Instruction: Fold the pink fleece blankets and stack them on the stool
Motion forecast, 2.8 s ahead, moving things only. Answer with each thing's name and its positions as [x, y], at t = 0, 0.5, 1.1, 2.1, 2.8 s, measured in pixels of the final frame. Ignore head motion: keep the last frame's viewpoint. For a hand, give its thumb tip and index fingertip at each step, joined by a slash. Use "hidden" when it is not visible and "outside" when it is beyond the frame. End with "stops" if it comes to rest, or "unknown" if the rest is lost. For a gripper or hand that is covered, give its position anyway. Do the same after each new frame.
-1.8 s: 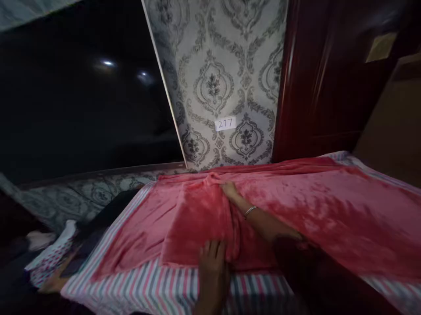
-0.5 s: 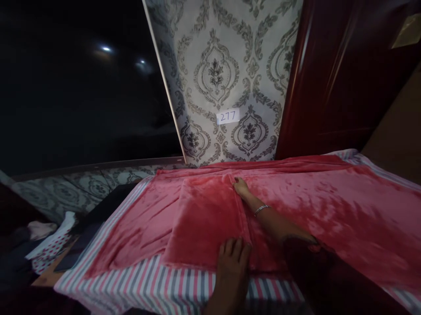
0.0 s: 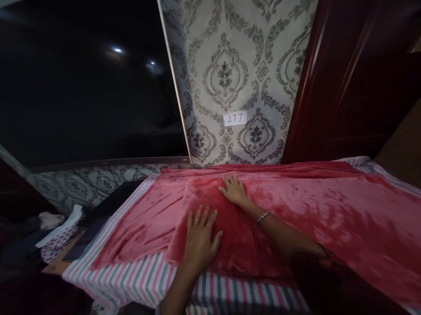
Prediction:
pink fleece blanket: [283, 220] [282, 218] [288, 221] [293, 223] [289, 223]
left hand: [218, 234]/[217, 214] [211, 239]/[209, 218] [218, 240]/[210, 218] [199, 236]/[192, 222] [178, 231]/[175, 235]
right hand: [220, 188]/[223, 177] [222, 193]/[226, 184] [220, 217]/[221, 201] [237, 246]/[232, 224] [234, 240]/[231, 219]

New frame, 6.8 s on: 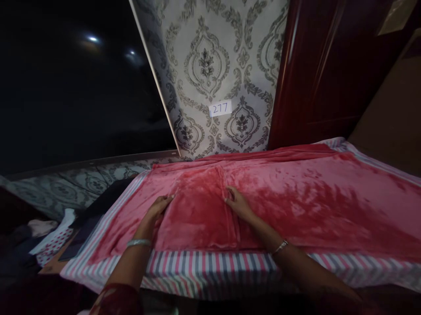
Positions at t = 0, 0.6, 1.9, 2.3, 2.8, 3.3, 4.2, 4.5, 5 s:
left hand: [177, 196]/[173, 200] [172, 217]/[165, 210] [237, 247]/[234, 236] [227, 246]/[234, 238] [225, 249]/[234, 239] [232, 250]/[236, 241] [235, 252]/[239, 241] [240, 262]/[241, 245] [168, 235]/[162, 226]
right hand: [226, 200]/[223, 189] [232, 228]/[225, 211] [227, 204]/[227, 209] [231, 195]/[228, 197] [223, 179]/[221, 174] [210, 178]/[212, 168] [210, 195]/[214, 183] stops

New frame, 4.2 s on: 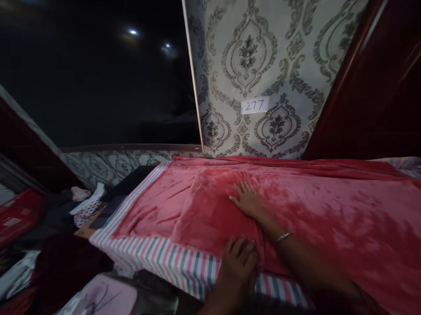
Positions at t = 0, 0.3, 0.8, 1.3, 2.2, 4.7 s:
pink fleece blanket: [289, 219] [289, 220] [289, 221] [299, 222] [295, 214] [295, 202]
left hand: [253, 265]/[261, 254] [260, 279]/[264, 261] [184, 228]/[178, 217] [186, 227]/[179, 216] [234, 189]/[230, 179] unknown
right hand: [229, 196]/[234, 184] [231, 196]/[235, 185] [230, 196]/[234, 185] [234, 228]/[236, 206] [258, 244]/[254, 221] outside

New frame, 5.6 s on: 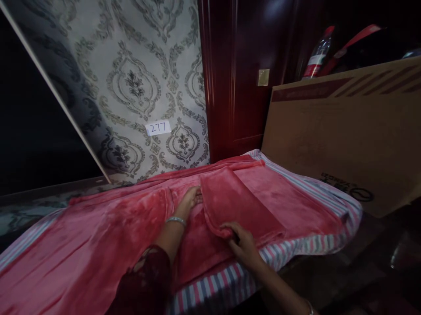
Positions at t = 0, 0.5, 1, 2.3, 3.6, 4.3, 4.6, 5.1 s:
pink fleece blanket: [197, 227] [196, 225] [185, 229] [183, 225] [182, 231] [177, 227] [177, 225] [179, 231]
left hand: [202, 186]/[204, 187] [199, 180]/[198, 174] [190, 183]/[189, 179] [211, 202]/[205, 191] [205, 200]/[200, 190] [216, 249]/[214, 223] [208, 275]/[217, 251] [176, 307]/[177, 262]
right hand: [231, 240]/[220, 228] [226, 247]/[211, 231] [211, 261]/[191, 246] [230, 214]/[230, 200] [231, 214]/[229, 200] [231, 213]/[230, 199] [243, 233]/[237, 217] [223, 250]/[216, 238]

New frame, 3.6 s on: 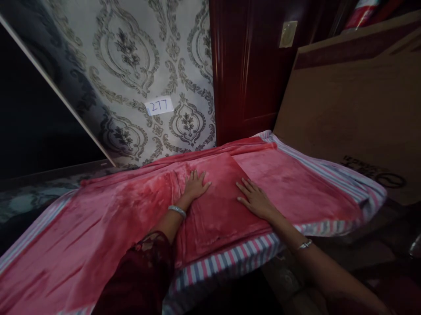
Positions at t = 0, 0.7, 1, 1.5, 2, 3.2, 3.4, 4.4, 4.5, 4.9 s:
left hand: [210, 182]/[205, 172] [221, 229]/[219, 206] [214, 252]/[222, 231] [184, 278]/[183, 241] [175, 257]/[181, 242] [178, 264]/[185, 243] [180, 264]/[187, 245] [185, 263]/[191, 248] [184, 264]/[190, 249] [180, 265]/[190, 248]
right hand: [237, 197]/[235, 183] [237, 195]/[236, 182] [250, 216]/[244, 200] [229, 231]/[222, 220] [212, 238]/[206, 227] [175, 195]/[176, 183] [170, 189]/[173, 177] [158, 187]/[162, 176] [157, 192]/[161, 181] [174, 190]/[170, 182]

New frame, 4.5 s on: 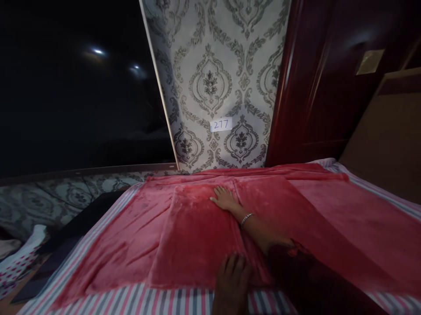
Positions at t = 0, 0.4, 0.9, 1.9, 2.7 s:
left hand: [245, 281]/[251, 267] [239, 280]/[252, 265] [265, 269]/[264, 247] [278, 250]/[265, 222] [277, 182]/[272, 185]
right hand: [210, 197]/[212, 188] [228, 199]/[223, 191] [328, 217]/[324, 208] [332, 229]/[323, 227] [300, 212]/[284, 198]

